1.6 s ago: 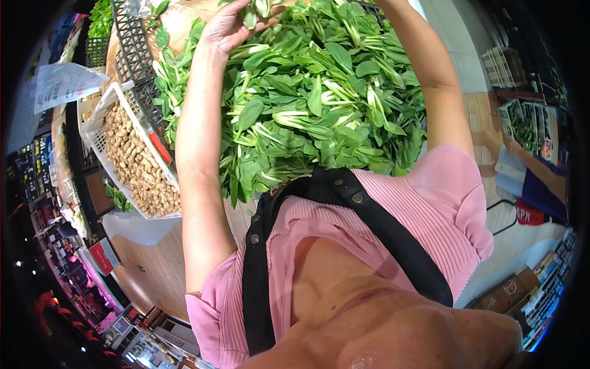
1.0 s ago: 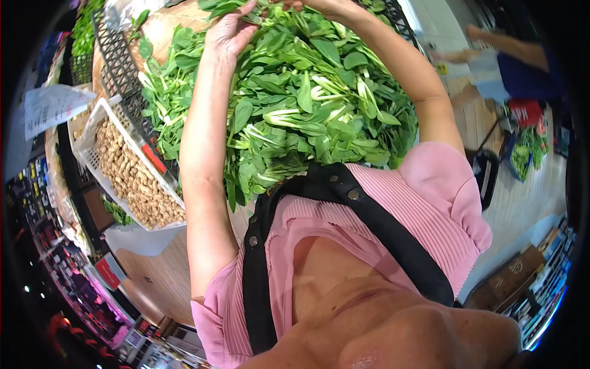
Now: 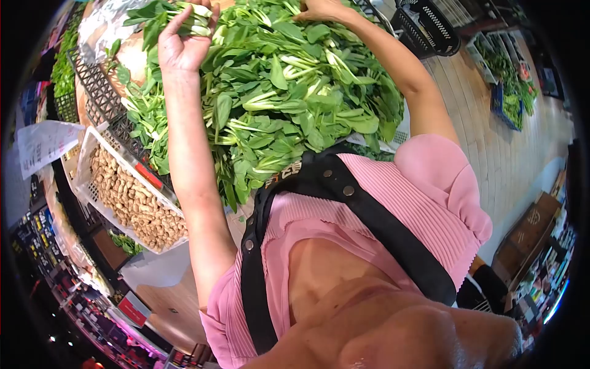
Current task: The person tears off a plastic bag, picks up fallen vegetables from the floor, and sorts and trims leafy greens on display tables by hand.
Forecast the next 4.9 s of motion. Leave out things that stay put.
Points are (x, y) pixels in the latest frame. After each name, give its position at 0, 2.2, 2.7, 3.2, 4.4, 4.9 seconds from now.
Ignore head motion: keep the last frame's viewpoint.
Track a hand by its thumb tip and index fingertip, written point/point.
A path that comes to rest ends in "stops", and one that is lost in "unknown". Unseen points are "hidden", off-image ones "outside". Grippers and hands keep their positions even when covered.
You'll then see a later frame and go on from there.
bunch of bok choy: (173, 18) outside (232, 2) outside (210, 44) (250, 55)
left hand: (181, 11)/(186, 4) outside outside outside (213, 21)/(211, 11) unknown
right hand: (301, 15)/(310, 11) (312, 2)/outside outside outside (238, 25)/(215, 8) unknown

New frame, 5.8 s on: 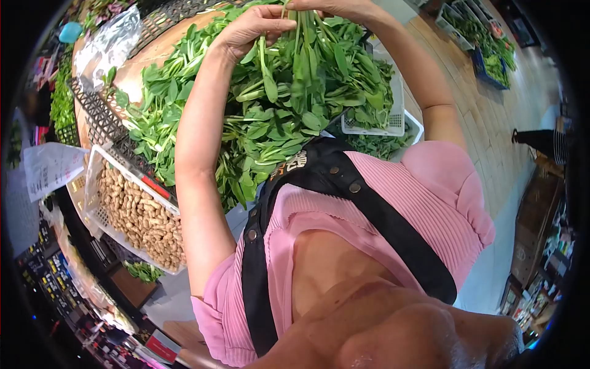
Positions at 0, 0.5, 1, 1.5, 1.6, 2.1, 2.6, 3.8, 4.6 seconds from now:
bunch of bok choy: (300, 51) (256, 27) outside outside outside outside outside hidden hidden
bunch of bok choy: hidden hidden hidden hidden hidden hidden (215, 35) (202, 41) hidden
left hand: (289, 20)/(295, 18) outside (141, 8)/(153, 5) (219, 32)/(213, 22) (237, 44)/(230, 27) (221, 55)/(220, 41) (212, 57)/(205, 47) (176, 37)/(177, 26) unknown
right hand: (289, 3)/(294, 5) (230, 9)/outside outside outside (255, 1)/outside (253, 10)/(248, 6) (220, 31)/(213, 24) (170, 15)/(167, 15) unknown

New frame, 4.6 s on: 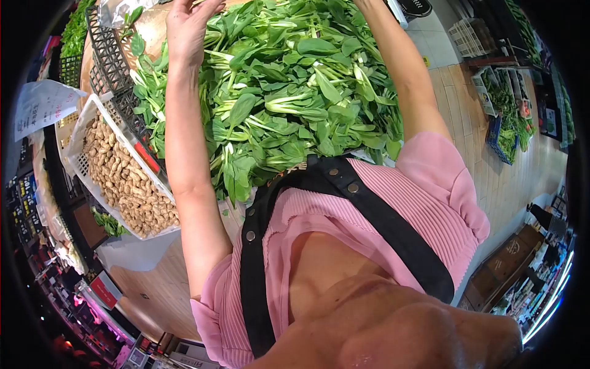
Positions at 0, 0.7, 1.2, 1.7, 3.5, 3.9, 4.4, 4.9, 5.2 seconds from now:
bunch of bok choy: hidden hidden hidden hidden hidden hidden (281, 58) (286, 18) (276, 22)

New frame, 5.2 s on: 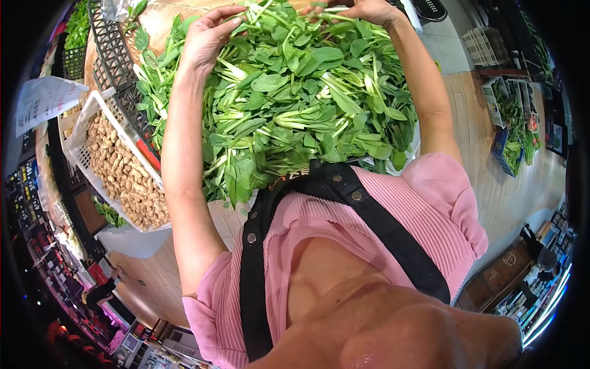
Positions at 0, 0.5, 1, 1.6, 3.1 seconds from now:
bunch of bok choy: (286, 25) (276, 28) (272, 31) (315, 6) (279, 16)
left hand: (237, 20)/(239, 9) (240, 42)/(240, 41) (233, 35)/(230, 29) (215, 15)/outside outside
right hand: (331, 20)/(315, 11) (309, 9)/(295, 0) (301, 30)/(305, 31) outside outside

